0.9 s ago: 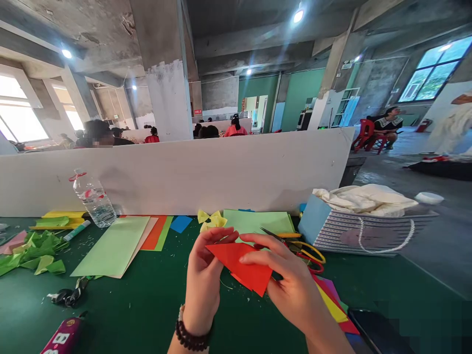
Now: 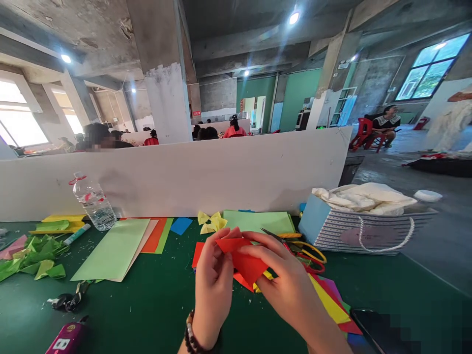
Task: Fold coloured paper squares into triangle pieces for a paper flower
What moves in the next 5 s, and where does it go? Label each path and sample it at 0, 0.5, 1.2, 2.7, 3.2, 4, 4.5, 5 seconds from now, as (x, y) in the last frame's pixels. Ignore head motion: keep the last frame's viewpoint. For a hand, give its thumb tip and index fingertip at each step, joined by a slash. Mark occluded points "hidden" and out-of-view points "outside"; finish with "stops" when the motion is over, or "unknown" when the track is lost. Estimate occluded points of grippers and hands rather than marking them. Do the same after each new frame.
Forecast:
red folded paper piece: (243, 258) (252, 259) (235, 252) (233, 253) (242, 253) (244, 262) (245, 269) (240, 264)
left hand: (229, 249)/(230, 231) (242, 267)/(245, 236) (226, 247)/(230, 243) (222, 243)/(220, 235) (238, 255)/(232, 236) (235, 255)/(237, 248) (235, 255)/(235, 252) (227, 248)/(236, 242)
right hand: (257, 263)/(238, 249) (267, 261)/(253, 243) (253, 258)/(247, 240) (252, 250)/(248, 233) (250, 250)/(249, 230) (249, 252)/(240, 242) (255, 258)/(247, 261) (253, 269)/(240, 261)

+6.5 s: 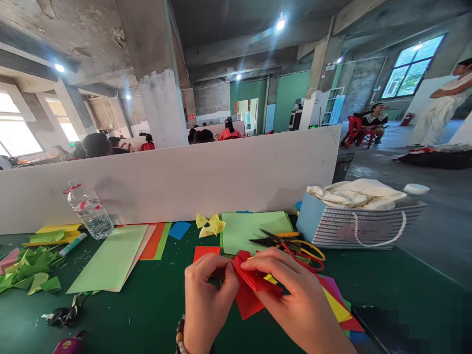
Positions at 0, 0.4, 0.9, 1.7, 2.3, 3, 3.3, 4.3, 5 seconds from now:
red folded paper piece: (250, 283) (248, 280) (251, 281) (255, 295) (256, 301) (259, 281) (250, 267) (242, 278) (240, 270)
left hand: (228, 265)/(239, 274) (229, 264)/(243, 266) (231, 263)/(234, 276) (230, 276)/(225, 290) (229, 277)/(225, 292) (241, 266)/(243, 267) (240, 267)/(246, 267) (230, 269)/(236, 261) (232, 272)/(239, 256)
right hand: (255, 272)/(245, 270) (252, 269)/(242, 265) (253, 266)/(243, 261) (252, 275)/(245, 278) (257, 281)/(242, 285) (274, 291)/(250, 255) (258, 271)/(248, 261) (246, 270)/(236, 261) (246, 263)/(241, 260)

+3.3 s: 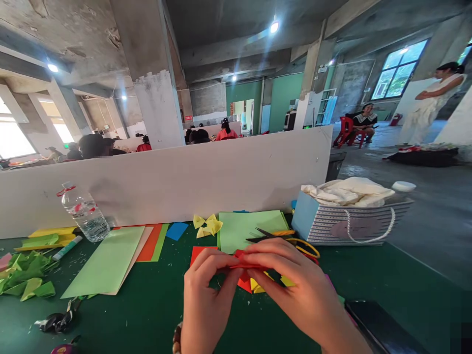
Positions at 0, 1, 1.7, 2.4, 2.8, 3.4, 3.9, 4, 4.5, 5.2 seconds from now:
red folded paper piece: (246, 266) (238, 278) (236, 270) (243, 261) (245, 265) (235, 286) (241, 289) (244, 287) (249, 264) (241, 256)
left hand: (236, 266)/(242, 266) (227, 269)/(232, 261) (228, 272)/(236, 256) (235, 268)/(245, 258) (233, 274)/(245, 257) (232, 274)/(228, 268) (232, 277)/(238, 275) (235, 274)/(234, 263) (235, 260)/(236, 247) (239, 261)/(234, 252)
right hand: (254, 270)/(243, 261) (243, 270)/(232, 261) (242, 263)/(237, 260) (245, 259)/(244, 257) (249, 260)/(247, 262) (246, 279)/(243, 288) (253, 280)/(247, 290) (259, 275)/(254, 286) (262, 263)/(254, 276) (253, 256)/(252, 252)

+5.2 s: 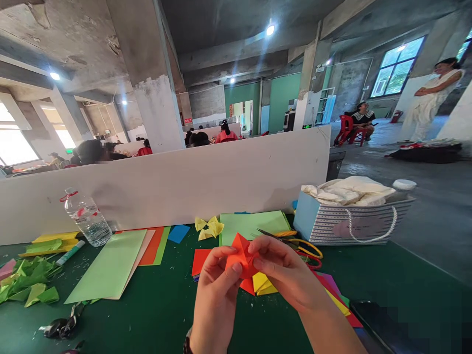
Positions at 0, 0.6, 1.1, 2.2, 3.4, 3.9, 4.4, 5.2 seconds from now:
red folded paper piece: (242, 258) (244, 266) (243, 257) (242, 257) (242, 256) (236, 256) (234, 256) (232, 255)
right hand: (253, 258)/(253, 254) (248, 258)/(247, 252) (248, 260)/(243, 250) (255, 258)/(253, 261) (254, 256)/(249, 258) (250, 259)/(239, 246) (252, 263)/(242, 260) (247, 263)/(240, 256)

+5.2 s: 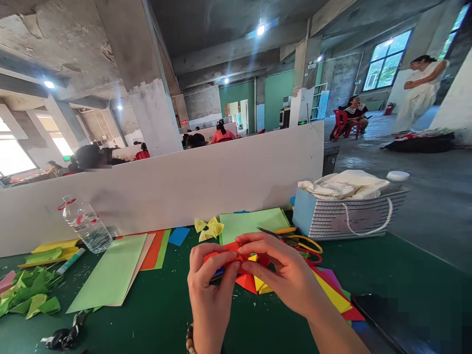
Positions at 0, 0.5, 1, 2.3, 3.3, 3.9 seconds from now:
left hand: (232, 261)/(238, 257) (232, 266)/(239, 266) (227, 255)/(226, 248) (237, 263)/(219, 238) (211, 258)/(217, 232) (229, 269)/(217, 234)
right hand: (245, 263)/(238, 257) (242, 269)/(237, 261) (246, 266)/(242, 248) (243, 255)/(237, 238) (248, 267)/(241, 259) (242, 277)/(230, 267)

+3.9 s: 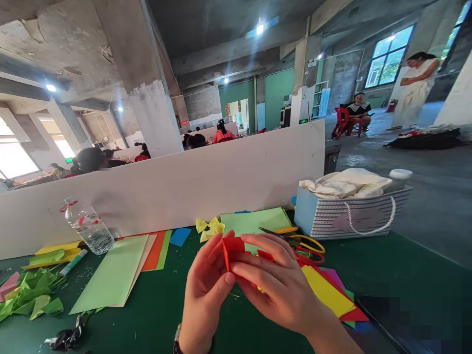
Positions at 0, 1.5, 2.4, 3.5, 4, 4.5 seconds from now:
red folded paper piece: (233, 251) (244, 264) (245, 272) (245, 267) (233, 250) (227, 252)
left hand: (229, 270)/(217, 235) (249, 270)/(250, 245) (243, 286)/(243, 274) (240, 282)/(239, 268) (224, 251)/(235, 252) (232, 257)/(233, 242)
right hand: (243, 277)/(231, 268) (260, 264)/(261, 267) (257, 278)/(257, 281) (255, 280)/(258, 269) (253, 284)/(246, 275) (252, 287)/(245, 279)

